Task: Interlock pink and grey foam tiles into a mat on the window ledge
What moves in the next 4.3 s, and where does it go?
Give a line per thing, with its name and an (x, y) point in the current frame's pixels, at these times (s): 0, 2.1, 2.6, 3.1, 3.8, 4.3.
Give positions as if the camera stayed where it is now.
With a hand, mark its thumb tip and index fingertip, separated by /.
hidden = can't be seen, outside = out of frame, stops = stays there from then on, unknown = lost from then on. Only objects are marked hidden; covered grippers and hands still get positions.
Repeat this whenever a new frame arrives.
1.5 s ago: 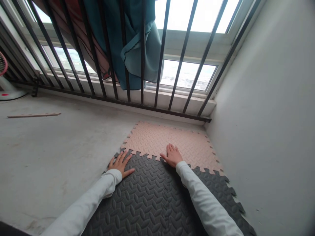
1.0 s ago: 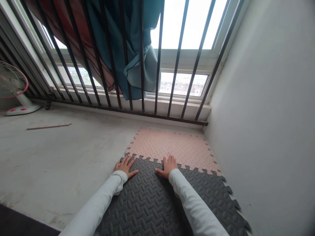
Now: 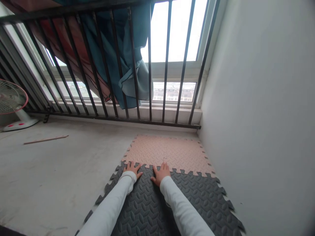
left hand: (142, 172)/(140, 163) outside/(137, 216) unknown
right hand: (148, 179)/(154, 165) outside/(213, 232) unknown

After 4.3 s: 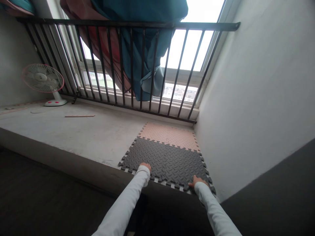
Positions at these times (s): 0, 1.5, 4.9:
right hand: (190, 184)/(195, 176) (190, 184)/(195, 176) (196, 208)/(200, 197)

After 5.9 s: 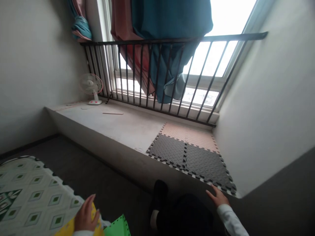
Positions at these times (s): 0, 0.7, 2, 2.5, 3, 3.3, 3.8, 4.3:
grey foam tile: (168, 149) (168, 149) (167, 138) stops
right hand: (208, 190)/(210, 184) (213, 180)/(218, 175) stops

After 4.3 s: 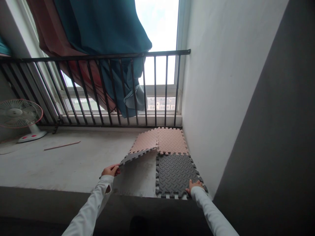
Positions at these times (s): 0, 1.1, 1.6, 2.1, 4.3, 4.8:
grey foam tile: (130, 158) hidden (101, 166) (126, 158) hidden hidden
pink foam tile: (146, 140) hidden (143, 141) (153, 133) hidden (120, 181)

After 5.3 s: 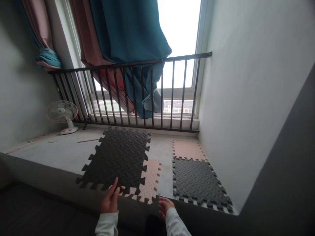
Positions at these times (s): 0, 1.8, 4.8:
grey foam tile: (119, 159) (138, 175) hidden
pink foam tile: (188, 149) (188, 149) (130, 168)
left hand: (116, 189)/(114, 181) (136, 195)/(136, 186) (134, 187)/(133, 185)
right hand: (158, 202)/(159, 199) (171, 200)/(171, 195) (206, 205)/(204, 200)

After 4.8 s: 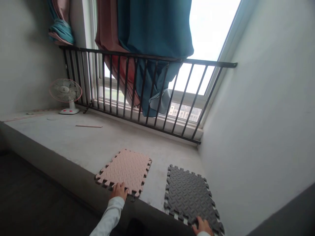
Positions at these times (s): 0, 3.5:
grey foam tile: (190, 195) (123, 172)
left hand: (125, 188)/(125, 185) (80, 228)/(82, 215)
right hand: (196, 224)/(194, 218) outside

